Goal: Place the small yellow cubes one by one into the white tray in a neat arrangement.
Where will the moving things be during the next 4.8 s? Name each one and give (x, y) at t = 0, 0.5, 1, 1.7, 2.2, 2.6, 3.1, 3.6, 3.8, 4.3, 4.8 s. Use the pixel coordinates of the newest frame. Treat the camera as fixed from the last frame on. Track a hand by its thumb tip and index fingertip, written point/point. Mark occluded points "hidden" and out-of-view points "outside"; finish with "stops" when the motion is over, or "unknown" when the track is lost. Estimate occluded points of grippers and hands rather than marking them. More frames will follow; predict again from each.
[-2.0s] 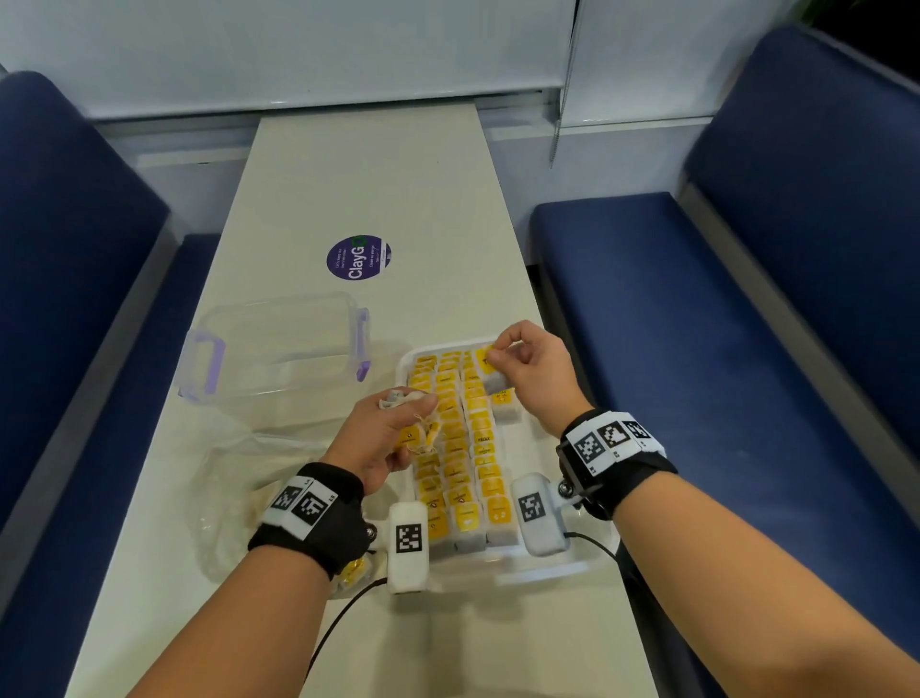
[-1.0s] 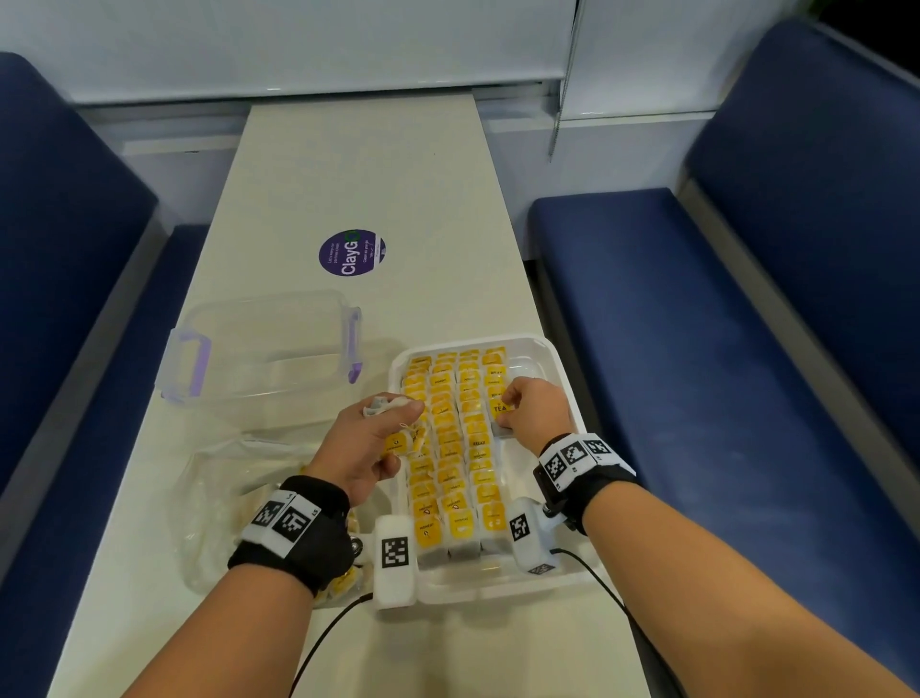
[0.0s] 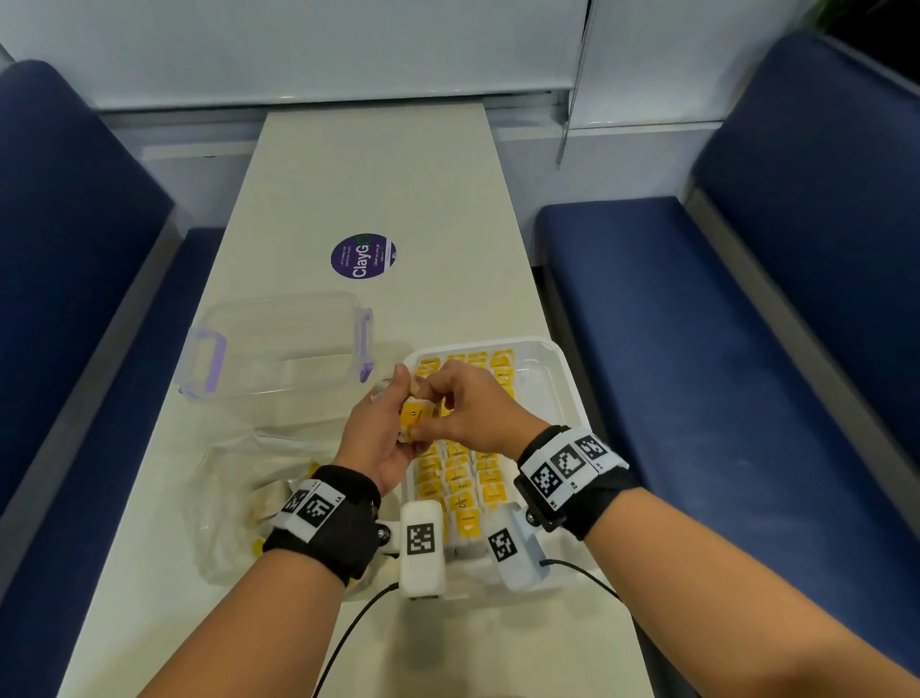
yellow-tagged tea bag: (415, 414) (442, 387) (452, 397) (445, 385) (452, 371) (508, 419) stops
bunch of yellow-tagged tea bags: (405, 417) (393, 407) (422, 413) (414, 402) (424, 397) (417, 411) stops
left hand: (402, 363)/(427, 380) (401, 365)/(387, 377) (453, 397)/(451, 395) (445, 380)/(439, 382) (456, 370)/(453, 376) (437, 384)/(437, 376) (436, 384)/(437, 379) (438, 387)/(439, 382) (436, 387)/(437, 383) (432, 388)/(434, 384) (419, 366)/(426, 380)
right hand: (406, 430)/(419, 418) (450, 385)/(457, 390) (457, 387)/(463, 382) (462, 384)/(451, 383) (456, 378)/(471, 388) (521, 416)/(528, 424) (527, 424)/(530, 433) (511, 437)/(522, 429) (516, 431)/(520, 426) (512, 423)/(521, 421) (452, 390)/(461, 403)

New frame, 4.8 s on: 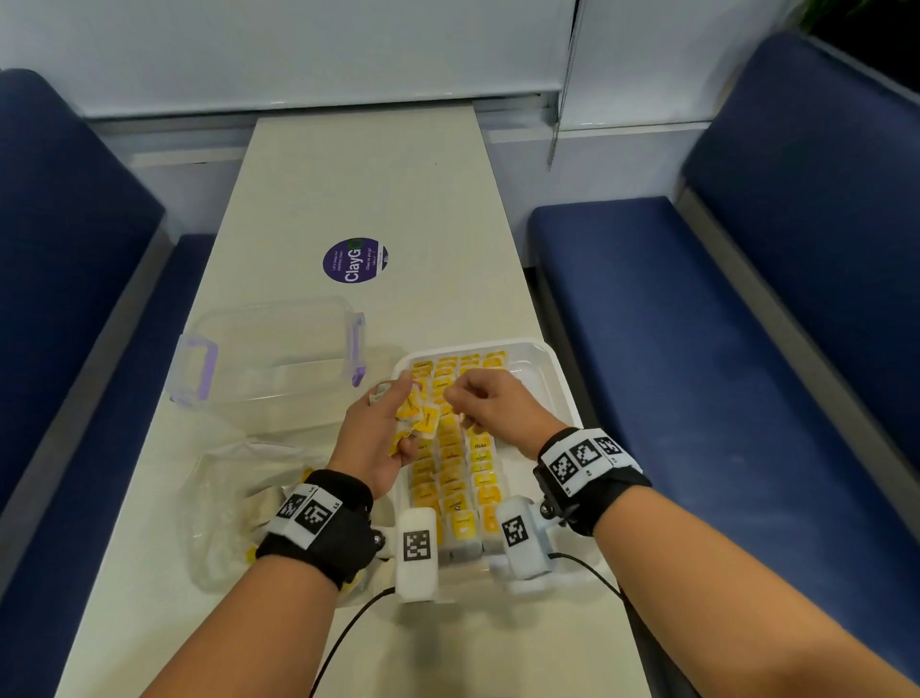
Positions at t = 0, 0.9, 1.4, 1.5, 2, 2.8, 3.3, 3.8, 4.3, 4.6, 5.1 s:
yellow-tagged tea bag: (427, 420) (447, 401) (457, 413) (458, 414) (453, 391) (493, 407) (503, 438) stops
bunch of yellow-tagged tea bags: (408, 413) (416, 408) (418, 415) (416, 415) (412, 399) (405, 399) (405, 402) (407, 405) (417, 430) (408, 429) (417, 409)
left hand: (410, 370)/(418, 383) (451, 408)/(441, 406) (452, 415)/(435, 418) (453, 414)/(436, 418) (448, 391)/(444, 393) (433, 380)/(430, 384) (432, 385)/(429, 387) (430, 379)/(429, 386) (399, 353)/(444, 385) (411, 372)/(427, 388) (435, 383)/(432, 389)
right hand: (444, 392)/(453, 405) (446, 392)/(461, 399) (462, 355)/(464, 365) (464, 357)/(464, 366) (451, 398)/(445, 366) (495, 403)/(505, 391) (511, 436)/(509, 429) (504, 444)/(511, 431) (415, 401)/(440, 399) (433, 385)/(430, 377) (433, 389)/(439, 368)

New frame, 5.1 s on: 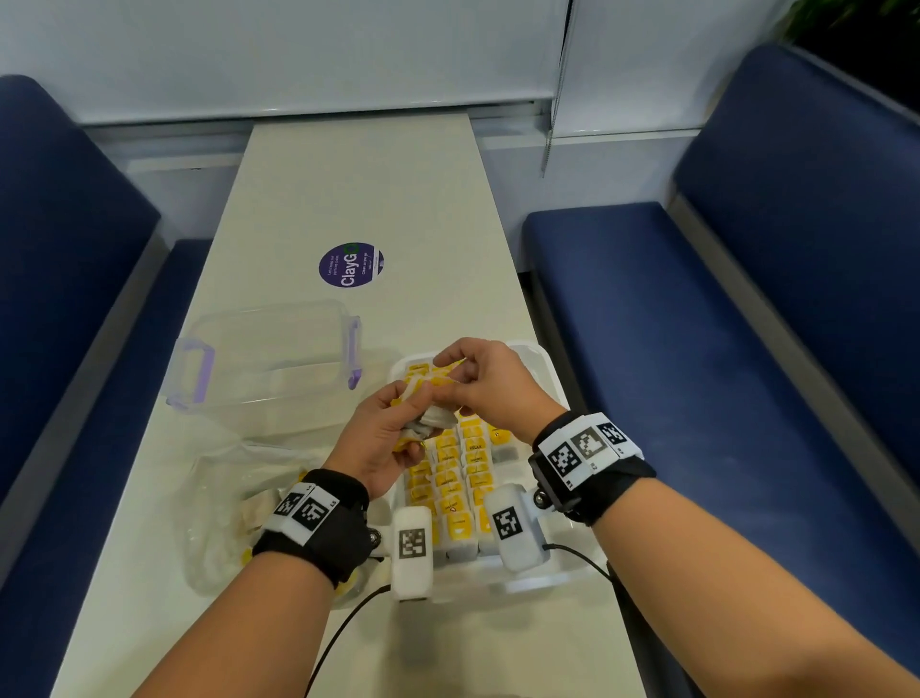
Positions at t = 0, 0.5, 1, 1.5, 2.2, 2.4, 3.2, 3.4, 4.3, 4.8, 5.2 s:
yellow-tagged tea bag: (438, 399) (439, 403) (452, 432) (462, 440) (456, 408) (450, 409) (461, 401) (457, 395) (459, 383) (500, 440) (502, 448)
bunch of yellow-tagged tea bags: (413, 410) (413, 404) (411, 400) (397, 394) (417, 414) (411, 414) (420, 408) (417, 405) (417, 402) (412, 404) (408, 408)
left hand: (431, 384)/(427, 391) (438, 399)/(429, 385) (422, 380)/(415, 386) (401, 376)/(383, 386) (453, 407)/(439, 404) (446, 408)/(430, 406) (462, 399)/(442, 401) (458, 395)/(435, 400) (457, 395)/(446, 398) (445, 394)/(437, 403) (440, 394)/(434, 404)
right hand: (428, 390)/(435, 370) (436, 400)/(431, 381) (454, 423)/(438, 385) (472, 430)/(440, 388) (463, 403)/(469, 405) (469, 388)/(475, 396) (473, 422)/(469, 425) (476, 407)/(472, 386) (463, 377)/(461, 371) (504, 444)/(505, 435) (503, 454)/(502, 442)

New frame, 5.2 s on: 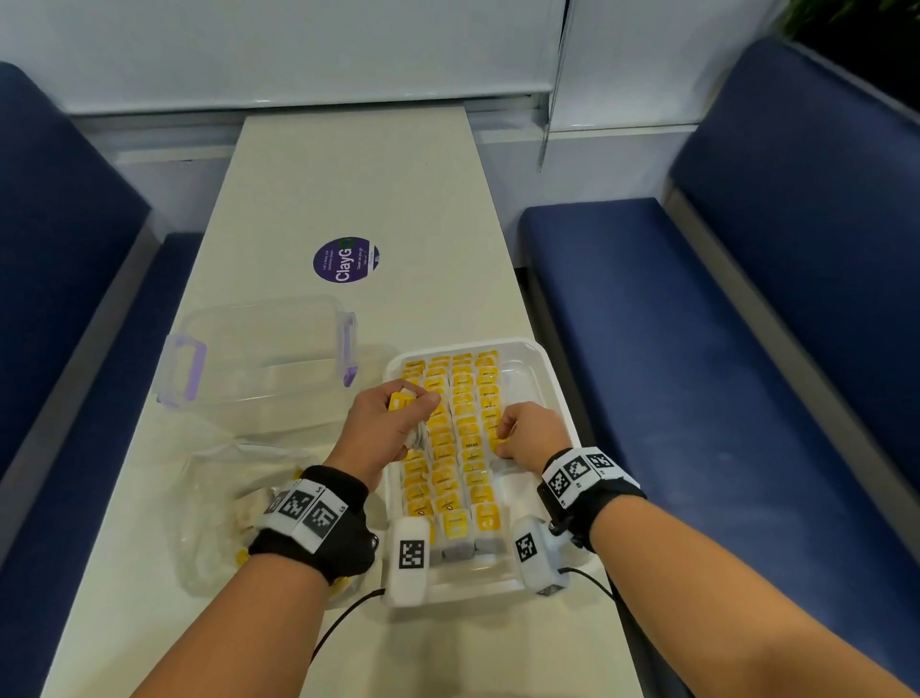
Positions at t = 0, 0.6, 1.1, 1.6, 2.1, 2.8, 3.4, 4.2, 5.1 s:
yellow-tagged tea bag: hidden hidden hidden (411, 400) (425, 386) (448, 392) (451, 386) (501, 454) (502, 459)
bunch of yellow-tagged tea bags: (404, 406) (408, 407) (416, 419) (419, 425) (427, 435) (418, 428) stops
left hand: (436, 392)/(430, 402) (440, 391)/(435, 404) (411, 374)/(429, 394) (386, 353)/(433, 389) (461, 410)/(443, 378) (444, 387)/(439, 394) (450, 386)/(442, 391) (440, 395)/(435, 394) (422, 404)/(431, 401)
right hand: (500, 452)/(498, 440) (494, 455)/(517, 449) (457, 398)/(474, 404) (418, 376)/(423, 385) (432, 370)/(437, 375) (452, 394)/(463, 375) (454, 386)/(461, 365) (508, 463)/(507, 451) (489, 429)/(492, 429)

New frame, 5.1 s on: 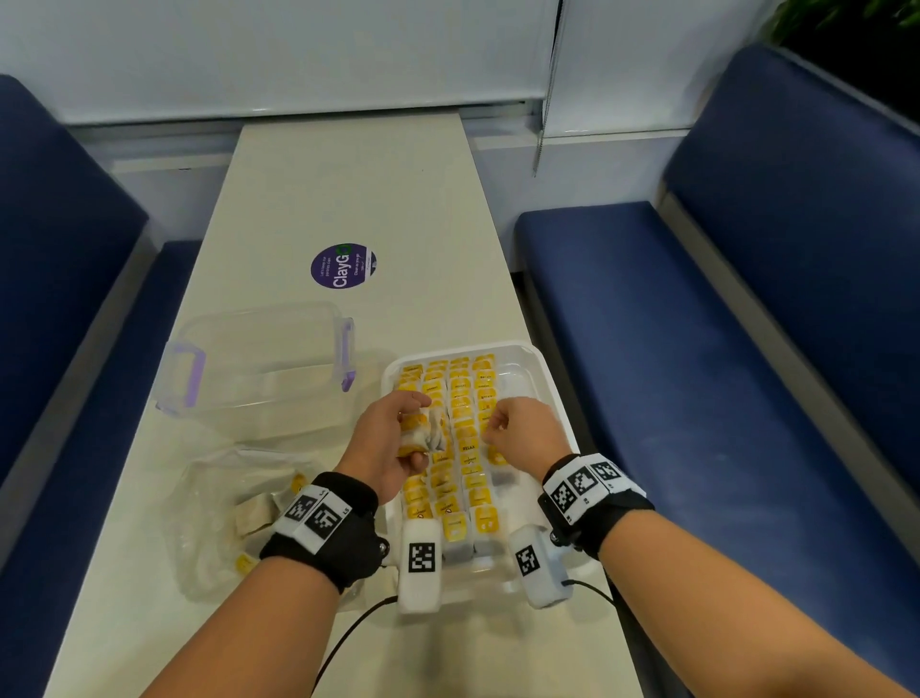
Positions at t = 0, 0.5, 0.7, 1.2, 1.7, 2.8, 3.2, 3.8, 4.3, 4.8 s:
yellow-tagged tea bag: hidden (436, 410) (458, 405) (451, 406) (463, 415) (485, 421) (504, 470) stops
bunch of yellow-tagged tea bags: (418, 430) (419, 435) (420, 434) (417, 436) (428, 413) (421, 421) (419, 424) stops
left hand: (420, 408)/(429, 404) (440, 389)/(438, 402) (439, 381)/(445, 399) (450, 405)/(442, 400) (465, 410)/(461, 407) (453, 399)/(443, 402) (450, 412)/(440, 405) (436, 391)/(434, 403) (426, 400)/(430, 401) (422, 403)/(428, 402)
right hand: (487, 432)/(489, 432) (442, 407)/(446, 402) (455, 393)/(445, 391) (459, 397)/(459, 395) (465, 373)/(456, 365) (490, 413)/(486, 407) (515, 486)/(505, 471) (509, 488)/(503, 472) (505, 480)/(508, 455) (512, 455)/(515, 452)

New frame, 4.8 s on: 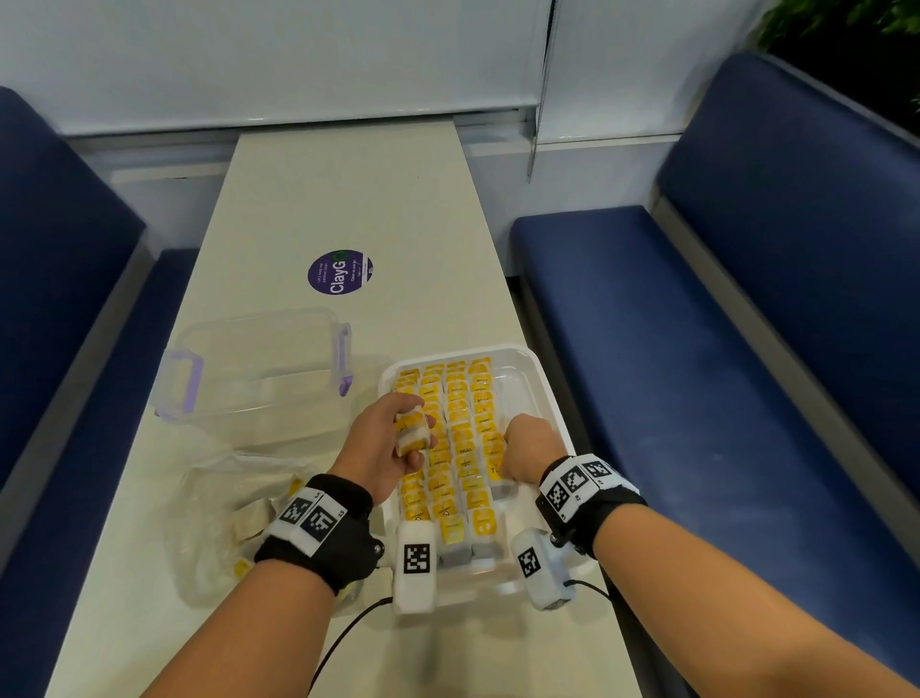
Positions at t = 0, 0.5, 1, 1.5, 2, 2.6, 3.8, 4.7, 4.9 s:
yellow-tagged tea bag: hidden (422, 423) (425, 410) (446, 413) (453, 433) (470, 457) (464, 410) (466, 418) (472, 413)
left hand: (419, 406)/(424, 405) (418, 395)/(424, 387) (414, 408)/(424, 392) (448, 411)/(435, 411) (453, 411)/(444, 424) (447, 423)/(445, 419) (463, 414)/(456, 414) (463, 427)/(459, 426) (459, 421)/(459, 416)
right hand: (508, 458)/(512, 454) (423, 422)/(432, 409) (440, 398)/(448, 393) (448, 411)/(450, 385) (457, 433)/(462, 427) (470, 451)/(464, 440) (468, 404)/(475, 403) (462, 405)/(470, 403) (469, 402)/(484, 394)

